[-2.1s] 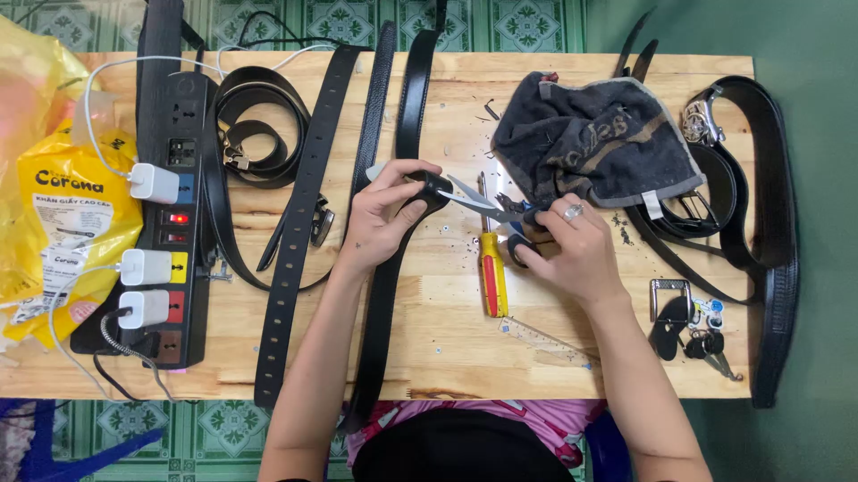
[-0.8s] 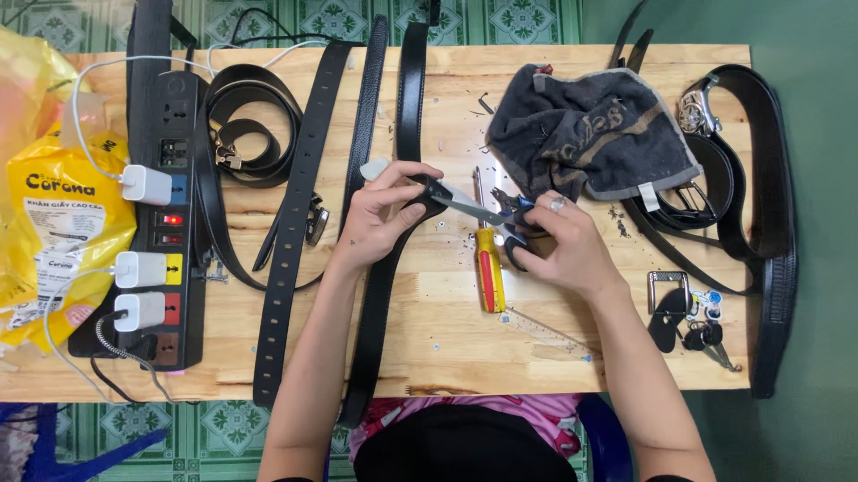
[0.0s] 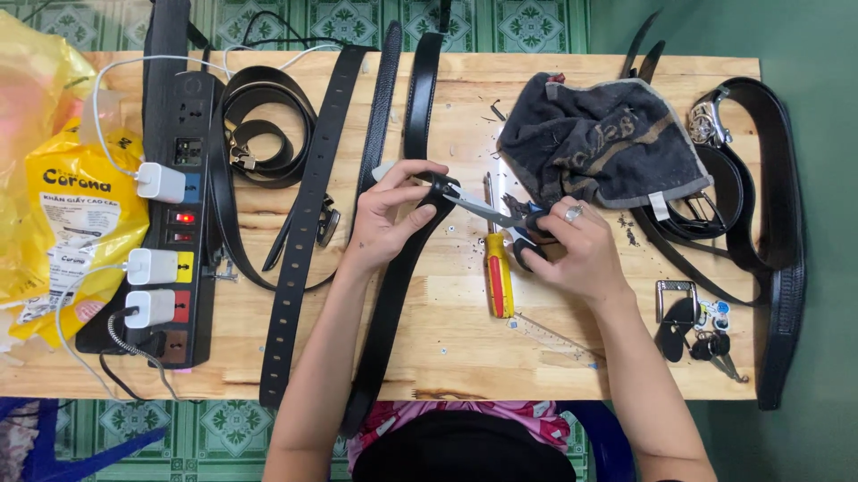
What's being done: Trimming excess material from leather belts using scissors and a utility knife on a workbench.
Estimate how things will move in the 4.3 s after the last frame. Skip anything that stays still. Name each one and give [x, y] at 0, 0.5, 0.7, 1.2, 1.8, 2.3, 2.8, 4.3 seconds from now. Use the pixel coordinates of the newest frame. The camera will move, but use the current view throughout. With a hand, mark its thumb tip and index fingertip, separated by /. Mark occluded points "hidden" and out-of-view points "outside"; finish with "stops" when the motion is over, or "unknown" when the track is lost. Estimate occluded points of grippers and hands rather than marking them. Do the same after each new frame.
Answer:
long black leather belt strap: [414, 241] [413, 242] [414, 240] [415, 241] [417, 236] [408, 233] [419, 232] [442, 231]
black-handled scissors: [511, 222] [512, 225] [511, 225] [508, 226] [533, 220] [512, 210] [541, 191] [605, 156]
left hand: [440, 206]/[448, 192] [440, 208]/[446, 197] [437, 207]/[445, 196] [441, 209]/[447, 198] [431, 188]/[434, 179] [419, 182]/[422, 180] [412, 185]/[440, 173] [467, 214]/[435, 164]
right hand: [515, 240]/[540, 234] [520, 241]/[541, 238] [517, 244]/[534, 241] [511, 247]/[535, 241] [528, 234]/[542, 229] [514, 239]/[526, 235] [530, 214]/[548, 215] [562, 195]/[575, 209]

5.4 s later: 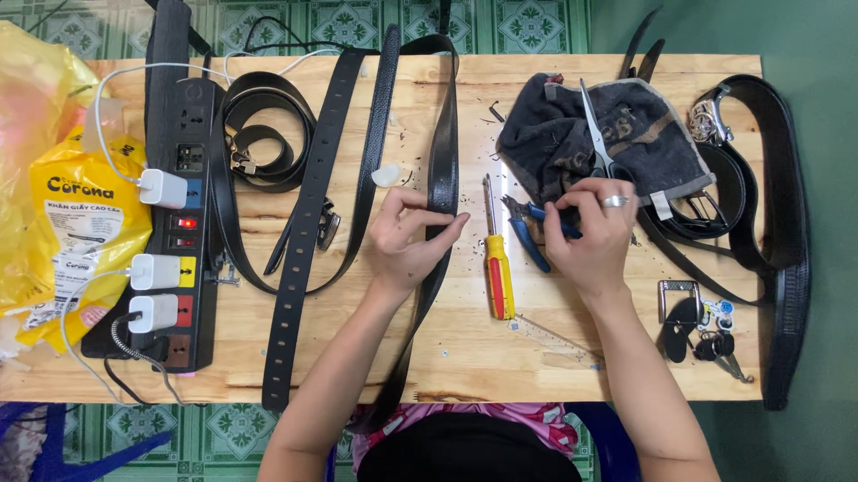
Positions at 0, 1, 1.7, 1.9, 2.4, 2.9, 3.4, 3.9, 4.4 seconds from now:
long black leather belt strap: [440, 238] [467, 238] [432, 236] [438, 243] [430, 248] [423, 245] [423, 248] [420, 245] [413, 247]
black-handled scissors: [602, 155] [597, 163] [614, 160] [562, 181] [508, 231] [509, 236] stops
left hand: [459, 213]/[447, 216] [470, 225]/[451, 179] [417, 210]/[434, 175] [450, 220]/[452, 184] [440, 207]/[438, 186] [427, 205]/[434, 188] [427, 203]/[436, 185] [433, 200]/[440, 183] [429, 201]/[442, 190]
right hand: [553, 199]/[563, 212] [587, 197]/[612, 192] [588, 189]/[592, 186] [536, 224]/[541, 224] [513, 254]/[540, 245] [514, 259]/[542, 250] stops

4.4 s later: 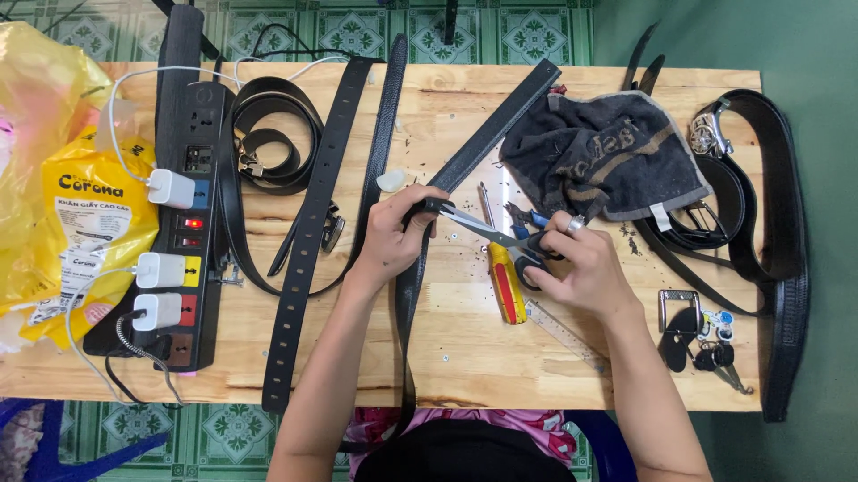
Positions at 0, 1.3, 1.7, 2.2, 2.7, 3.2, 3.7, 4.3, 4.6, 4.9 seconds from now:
long black leather belt strap: [420, 250] [421, 248] [422, 247] [427, 242] [447, 247] [449, 246] [455, 247] [438, 250] [442, 250] [452, 248]
black-handled scissors: [515, 244] [513, 237] [511, 240] [518, 231] [523, 233] [530, 254] [521, 259] [514, 257] [510, 257] [516, 250]
left hand: [437, 205]/[449, 194] [435, 201]/[442, 187] [435, 202]/[445, 188] [431, 207]/[416, 163] [459, 227]/[435, 177] [456, 223]/[437, 181] [464, 216]/[445, 172] [444, 208]/[426, 174] [449, 209]/[430, 177] [456, 213]/[410, 151]
right hand: [520, 266]/[550, 259] [513, 263]/[546, 257] [517, 264]/[546, 260] [525, 255]/[552, 257] [533, 267]/[559, 265] [540, 290]/[540, 298] [559, 295]/[539, 314] [538, 290]/[534, 308] [531, 288]/[525, 306] [534, 284]/[525, 302]

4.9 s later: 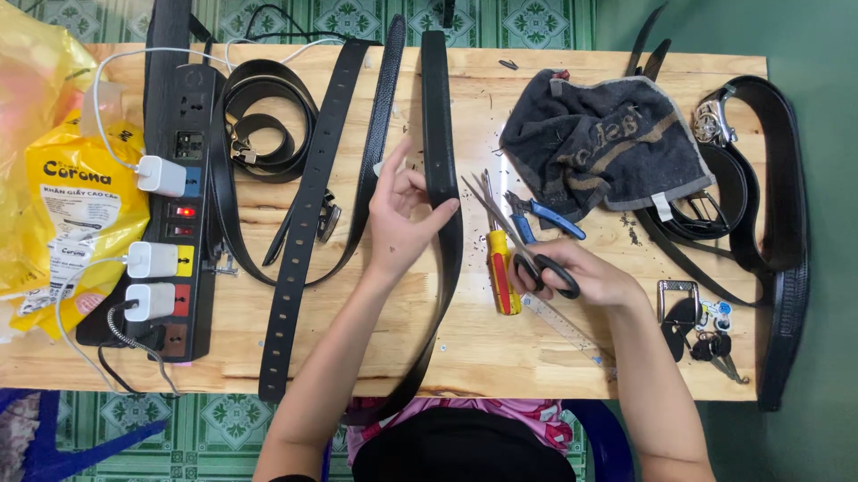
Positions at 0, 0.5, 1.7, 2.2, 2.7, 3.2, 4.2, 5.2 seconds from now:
long black leather belt strap: [450, 238] [445, 238] [442, 246] [432, 261] [429, 262] [443, 258] [422, 264] [438, 257]
black-handled scissors: [516, 241] [511, 246] [514, 249] [530, 223] [514, 232] [515, 246] [476, 236] [487, 231]
left hand: [455, 202]/[408, 138] [459, 201]/[440, 167] [458, 204]/[454, 167] [449, 222]/[454, 186] [453, 225]/[454, 185] [461, 220]/[463, 186] [447, 231]/[451, 193] [454, 206]/[452, 183]
right hand: [534, 275]/[525, 294] [529, 277]/[526, 299] [529, 289]/[544, 277] [542, 272]/[600, 250] [525, 283]/[584, 256] [498, 291]/[560, 265] [509, 242]/[512, 241] [514, 279]/[551, 281]

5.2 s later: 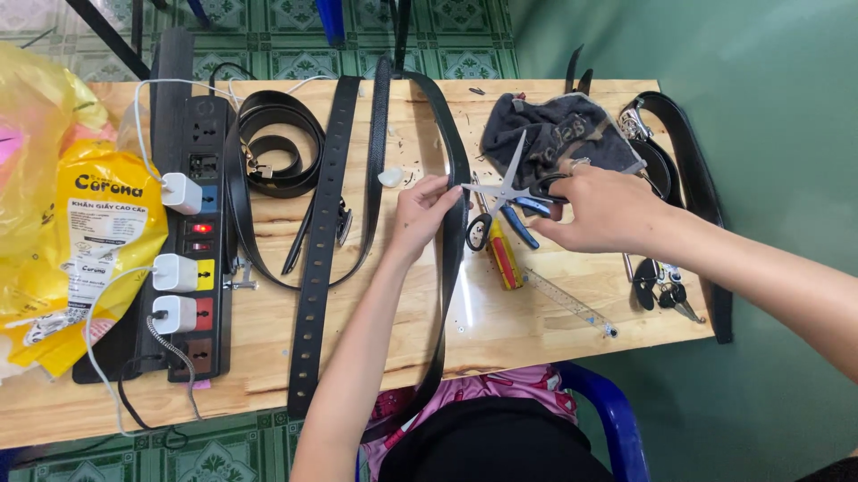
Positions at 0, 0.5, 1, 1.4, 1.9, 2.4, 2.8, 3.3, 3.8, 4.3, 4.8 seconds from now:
black-handled scissors: [507, 193] [507, 190] [513, 191] [503, 192] [518, 208] [519, 236] [534, 211] [504, 195] [505, 194] [502, 204] [516, 204]
left hand: [463, 191]/[459, 173] [467, 194]/[461, 176] [466, 208]/[460, 175] [472, 210]/[461, 179] [476, 205]/[466, 174] [482, 198]/[481, 184] [467, 193]/[455, 171] [472, 195]/[461, 169] [470, 198]/[460, 171] [475, 202]/[472, 179] [474, 197]/[471, 176]
right hand: [537, 225]/[563, 225] [523, 187]/[525, 188] [522, 192]/[520, 194] [517, 203]/[524, 204] [513, 213]/[520, 233] [523, 240]/[518, 232] [524, 223]/[528, 234] [544, 191]/[539, 189] [547, 186]/[539, 184] [540, 212]/[533, 204] [511, 210]/[518, 227]

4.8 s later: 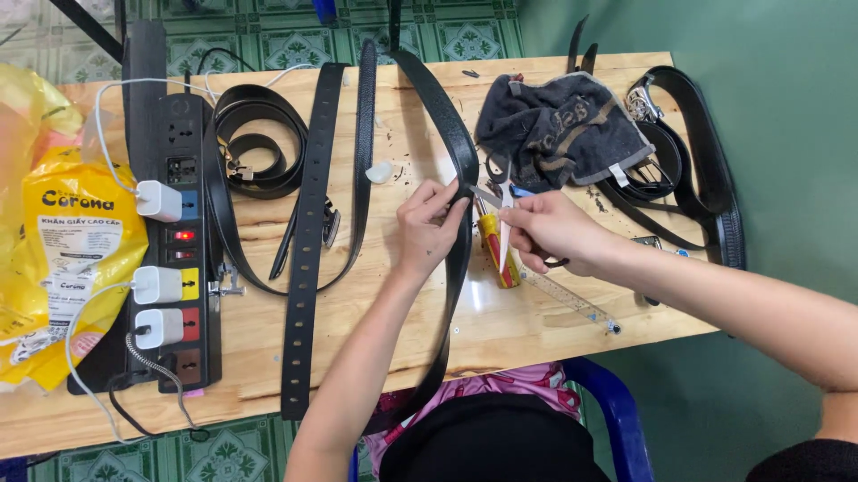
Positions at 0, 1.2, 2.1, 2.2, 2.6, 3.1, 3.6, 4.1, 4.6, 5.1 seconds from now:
long black leather belt strap: [460, 238] [462, 210] [457, 204] [456, 203] [458, 205] [450, 199] [444, 199] [435, 207] [429, 203] [438, 204]
black-handled scissors: [507, 208] [561, 155] [540, 163] [538, 164] [538, 166] [533, 169] stops
left hand: [465, 198]/[460, 177] [457, 185]/[443, 170] [462, 183]/[447, 170] [464, 181]/[449, 169] [459, 190]/[448, 174] [428, 172]/[441, 166] [425, 171]/[440, 162] [426, 178]/[436, 170] [429, 177]/[439, 165] [435, 178]/[444, 164]
right hand: [502, 214]/[510, 233] [557, 155]/[540, 161] [530, 186]/[520, 170] [530, 187]/[517, 172] [532, 185]/[518, 173] [527, 187]/[513, 177] [523, 187]/[510, 179] [523, 189]/[513, 175] stops

